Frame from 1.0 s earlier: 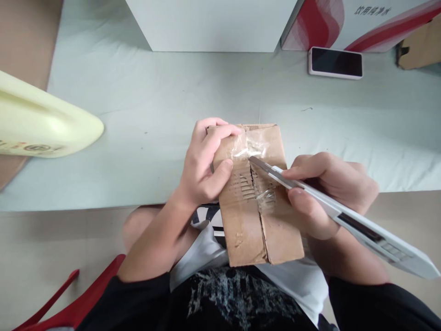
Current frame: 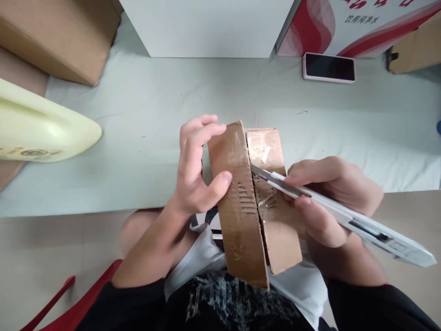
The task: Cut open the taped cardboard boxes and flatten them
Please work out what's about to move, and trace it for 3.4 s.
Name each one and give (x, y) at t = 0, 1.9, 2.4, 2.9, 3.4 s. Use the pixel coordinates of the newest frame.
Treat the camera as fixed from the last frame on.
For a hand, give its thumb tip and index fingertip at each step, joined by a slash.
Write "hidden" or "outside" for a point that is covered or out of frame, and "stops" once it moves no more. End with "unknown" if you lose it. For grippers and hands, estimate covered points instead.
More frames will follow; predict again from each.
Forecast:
small brown cardboard box: (254, 202) (225, 129) (262, 94) (247, 98) (240, 87)
white utility knife: (345, 218) hidden (318, 145) stops
left hand: (231, 179)/(228, 131) (119, 121)/(112, 106) (224, 159)/(218, 148) (223, 159)/(202, 111) (207, 136)/(179, 105)
right hand: (286, 197)/(283, 195) (278, 162)/(267, 117) (266, 145)/(261, 133) (259, 157)/(248, 141) unknown

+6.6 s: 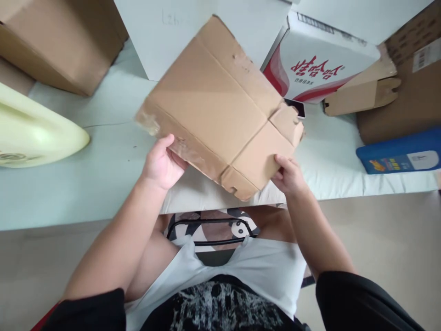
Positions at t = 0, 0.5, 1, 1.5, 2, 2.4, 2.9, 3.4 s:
small brown cardboard box: (220, 110) (414, 131) (348, 90) stops
small brown cardboard box: (62, 44) (62, 44) (62, 44) (62, 44) (62, 44) (56, 28) (146, 88) (185, 146)
left hand: (174, 134)/(178, 132) (187, 140)/(198, 140) (193, 135)/(201, 141) (172, 134)/(182, 139) (107, 119)/(128, 131) (86, 122)/(112, 138) (36, 122)/(64, 116) (96, 99)/(111, 112)
right hand: (278, 156)/(280, 166) (388, 174)/(403, 179) (372, 107)/(376, 111) (331, 103)/(333, 97) (65, 55)/(42, 52) (33, 39)/(13, 37) (179, 119)/(169, 127) (251, 177)/(236, 179)

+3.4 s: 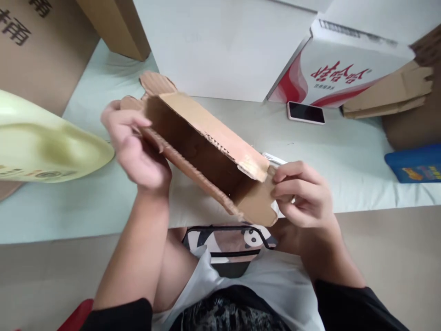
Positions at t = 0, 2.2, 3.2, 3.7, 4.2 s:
small brown cardboard box: (203, 156) (241, 135) (225, 154) (234, 161) (237, 160)
white utility knife: (274, 159) hidden (277, 161) (348, 152) (313, 194)
left hand: (131, 122)/(143, 132) (218, 155)/(221, 172) (222, 188)/(233, 164) (236, 195)/(247, 170) (239, 201)/(250, 172)
right hand: (280, 194)/(265, 198) (289, 169)/(279, 139) (277, 164)/(275, 157) (369, 155)/(364, 138) (300, 196)/(295, 192)

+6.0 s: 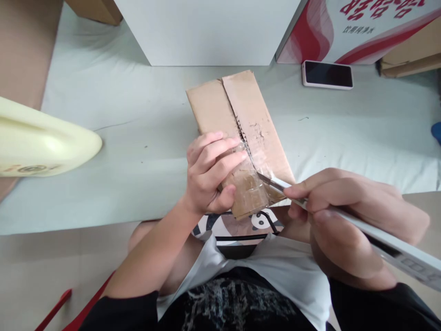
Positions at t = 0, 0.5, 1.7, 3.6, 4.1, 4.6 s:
small brown cardboard box: (240, 143) (241, 145) (241, 144) (242, 139) (227, 138) (212, 106)
white utility knife: (358, 226) (356, 228) (367, 153) hidden hidden (293, 139)
left hand: (234, 189)/(247, 157) (233, 190)/(247, 158) (226, 190)/(243, 159) (213, 192)/(231, 163) (178, 174)/(170, 161) (175, 140)/(157, 144)
right hand: (308, 207)/(306, 222) (323, 212)/(327, 238) (330, 142)/(335, 135) (290, 185)/(281, 160) (290, 145)/(274, 143) (301, 133)/(263, 141)

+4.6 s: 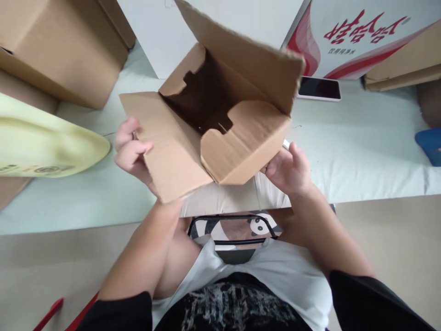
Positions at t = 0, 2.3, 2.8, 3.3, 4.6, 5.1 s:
small brown cardboard box: (214, 115) hidden hidden (209, 132) outside outside

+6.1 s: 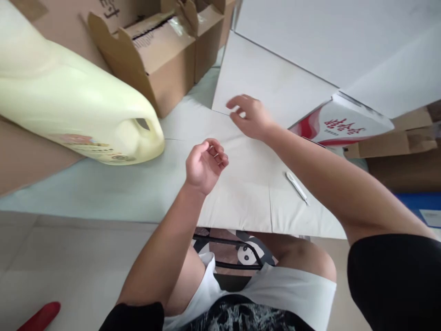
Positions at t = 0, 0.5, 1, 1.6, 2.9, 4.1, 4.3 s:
small brown cardboard box: (152, 64) (159, 61) (226, 126) (253, 200) (257, 185) (269, 137) (270, 144)
left hand: (210, 142)/(215, 147) (213, 151)/(215, 162) (252, 236)/(246, 227) (293, 173)/(266, 166) (279, 175)/(272, 152) unknown
right hand: (234, 116)/(226, 110) (156, 71)/(167, 68) (283, 146)/(278, 148) (313, 250)/(307, 242) (313, 218)/(312, 194) (328, 213)/(327, 174) (321, 208)/(322, 182)

